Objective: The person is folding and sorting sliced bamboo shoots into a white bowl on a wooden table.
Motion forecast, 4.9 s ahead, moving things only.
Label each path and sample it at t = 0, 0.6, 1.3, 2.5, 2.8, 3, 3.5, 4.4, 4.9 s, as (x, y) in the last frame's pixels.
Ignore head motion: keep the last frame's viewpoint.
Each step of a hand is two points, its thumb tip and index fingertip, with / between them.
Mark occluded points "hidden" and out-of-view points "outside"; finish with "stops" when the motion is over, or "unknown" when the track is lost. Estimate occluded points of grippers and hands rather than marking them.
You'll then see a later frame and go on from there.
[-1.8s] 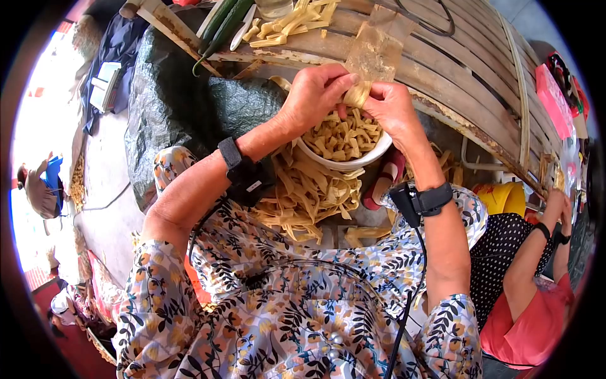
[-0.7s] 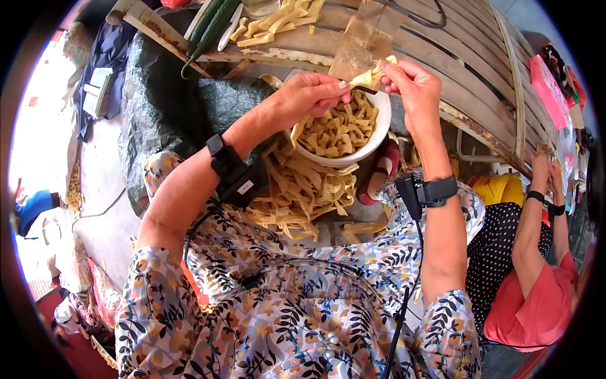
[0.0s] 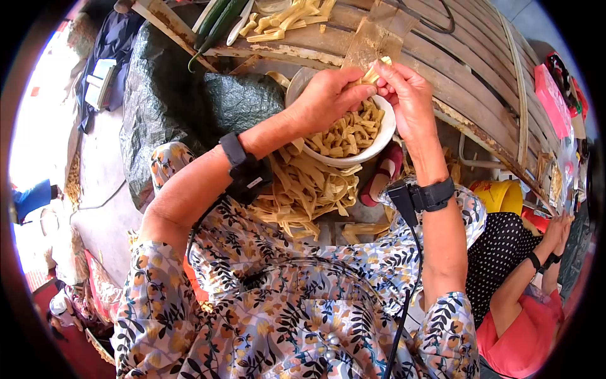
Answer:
long pale yellow strip: (369, 77) (364, 88) (384, 26) (369, 53) (353, 104) (365, 134) (271, 302) (374, 173) (388, 126)
left hand: (371, 92)/(370, 95) (354, 89)/(357, 101) (371, 28)/(370, 33) (356, 60)/(362, 63) (389, 89)/(393, 84) (334, 156)/(333, 140) (256, 255)/(299, 51) (357, 180)/(361, 170) (373, 121)/(383, 131)
right hand: (385, 64)/(380, 69) (373, 80)/(373, 82) (418, 28)/(416, 31) (393, 66)/(395, 68) (417, 59)/(408, 52) unknown

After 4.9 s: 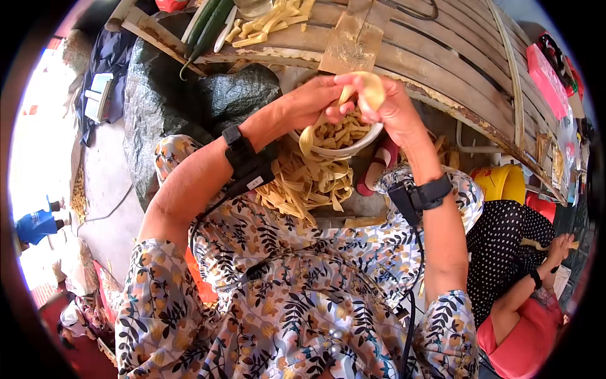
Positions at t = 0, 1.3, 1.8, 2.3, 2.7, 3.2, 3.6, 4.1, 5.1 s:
long pale yellow strip: (367, 87) (362, 90) (360, 95) (359, 79) (367, 84) (361, 84) (353, 88) (349, 19) (366, 109)
left hand: (353, 84)/(363, 94) (345, 80)/(355, 91) (343, 94)/(345, 112) (351, 83)/(359, 90) (364, 93)/(370, 106) (363, 101)/(359, 115) (353, 98)/(351, 112) (328, 20)/(329, 27) (347, 113)/(358, 98)
right hand: (358, 83)/(342, 87) (391, 74)/(387, 67) (375, 79)/(361, 84) (370, 76)/(368, 78) (381, 71)/(377, 75) (373, 73)/(368, 75) (364, 78)/(361, 75) (389, 22)/(386, 24) (356, 72)/(353, 80)

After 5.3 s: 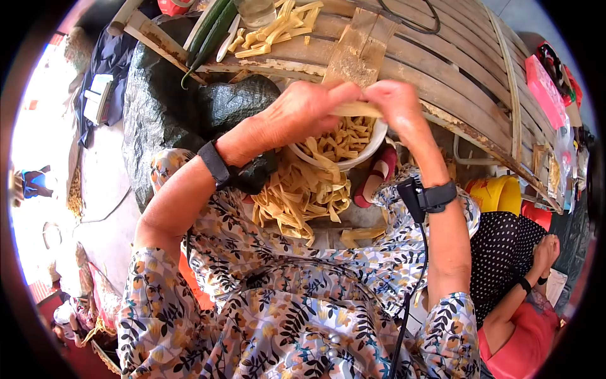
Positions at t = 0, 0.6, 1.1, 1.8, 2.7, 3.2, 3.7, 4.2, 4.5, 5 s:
long pale yellow strip: (356, 110) (361, 107) (361, 96) (346, 104) (363, 41) (362, 29) (362, 32) (345, 51) (369, 99) (353, 119)
short knotted yellow piece: hidden hidden hidden hidden (403, 48) (400, 40) (398, 43) (374, 107) hidden hidden
left hand: (341, 115)/(350, 99) (351, 109)/(360, 126) (345, 92)/(352, 97) (338, 98)/(341, 93) (343, 40)/(340, 54) (342, 27)/(341, 37) (342, 29)/(339, 39) (332, 54)/(338, 66) (358, 102)/(361, 98) (326, 88)/(337, 90)
right hand: (368, 93)/(364, 99) (343, 122)/(334, 100) (353, 99)/(355, 82) (358, 101)/(353, 95) (421, 46)/(417, 47) (420, 40)/(417, 43) (412, 43)/(410, 45) (382, 102)/(380, 96) (379, 67)/(372, 76) (349, 141)/(340, 141)

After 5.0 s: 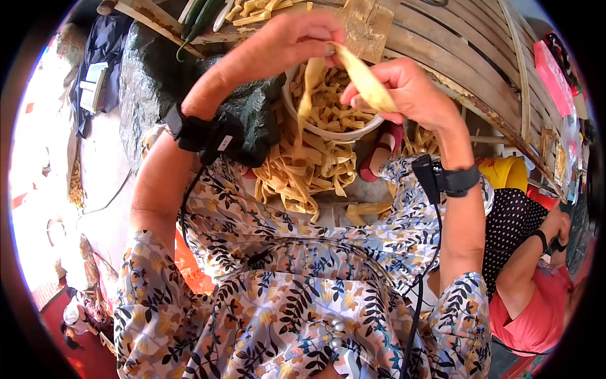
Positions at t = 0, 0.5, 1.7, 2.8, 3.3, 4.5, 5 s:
long pale yellow strip: (360, 76) (361, 40) (362, 41) (370, 4) (376, 7) (363, 20) (373, 24)
left hand: (329, 45)/(340, 47) outside/(417, 23) (362, 45)/(350, 41) outside/(340, 5) (357, 1)/(361, 13) (357, 17)/(370, 19) (357, 18)/(372, 15)
right hand: (356, 98)/(346, 100) (437, 13)/outside (360, 52)/(358, 49) (409, 10)/(402, 12) (391, 7)/(386, 4) (387, 25)/(381, 21) (396, 25)/(391, 26)

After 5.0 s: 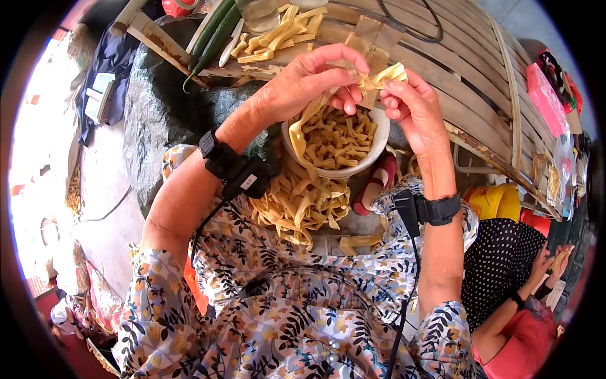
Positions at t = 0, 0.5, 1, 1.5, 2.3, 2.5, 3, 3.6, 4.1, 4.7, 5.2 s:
long pale yellow strip: (369, 81) (364, 81) (357, 85) (356, 98) (360, 129) (360, 126) (352, 138) (357, 138) (360, 122) (348, 109) (354, 101)
left hand: (355, 77)/(369, 73) (353, 73)/(367, 73) (352, 79)/(357, 82) (345, 96)/(355, 94) (345, 126)/(347, 120) (348, 124)/(350, 121) (343, 129)/(349, 133) (347, 134)/(349, 135) (349, 125)/(353, 127) (322, 103)/(326, 108) (349, 97)/(347, 109)
right hand: (391, 81)/(386, 81) (377, 85)/(371, 88) (370, 90)/(377, 73) (359, 108)/(361, 91) (361, 129)/(362, 120) (363, 127)/(363, 117) (359, 148)/(361, 140) (360, 144)/(362, 135) (364, 133)/(367, 118) (376, 118)/(370, 111) (366, 98)/(360, 90)

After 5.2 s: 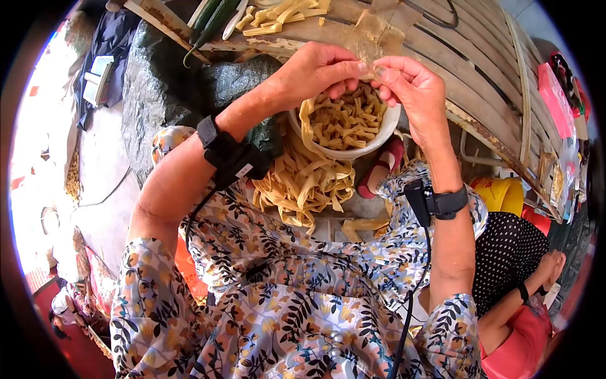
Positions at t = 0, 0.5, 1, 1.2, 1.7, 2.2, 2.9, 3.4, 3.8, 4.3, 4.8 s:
long pale yellow strip: (368, 73) (370, 51) (392, 30) (393, 29) (387, 10) (298, 67) (362, 65) (384, 92) (369, 128) (379, 92) (365, 81)
short knotted yellow piece: hidden hidden hidden hidden (422, 22) (423, 43) hidden hidden hidden hidden hidden
left hand: (364, 68)/(361, 81) (368, 50)/(367, 61) (367, 28)/(371, 43) (365, 27)/(368, 41) (366, 5)/(365, 12) (344, 14)/(343, 16) (350, 75)/(354, 76) (353, 97)/(366, 86) (348, 105)/(350, 109) (376, 101)/(381, 123) (356, 63)/(354, 70)
right hand: (382, 71)/(375, 63) (386, 57)/(379, 50) (422, 30)/(416, 30) (429, 28)/(422, 29) (438, 29)/(433, 30) (434, 47)/(430, 49) (398, 64)/(392, 58) (395, 57)/(386, 62) (363, 135)/(356, 143) (365, 101)/(358, 79) (359, 88)/(366, 89)

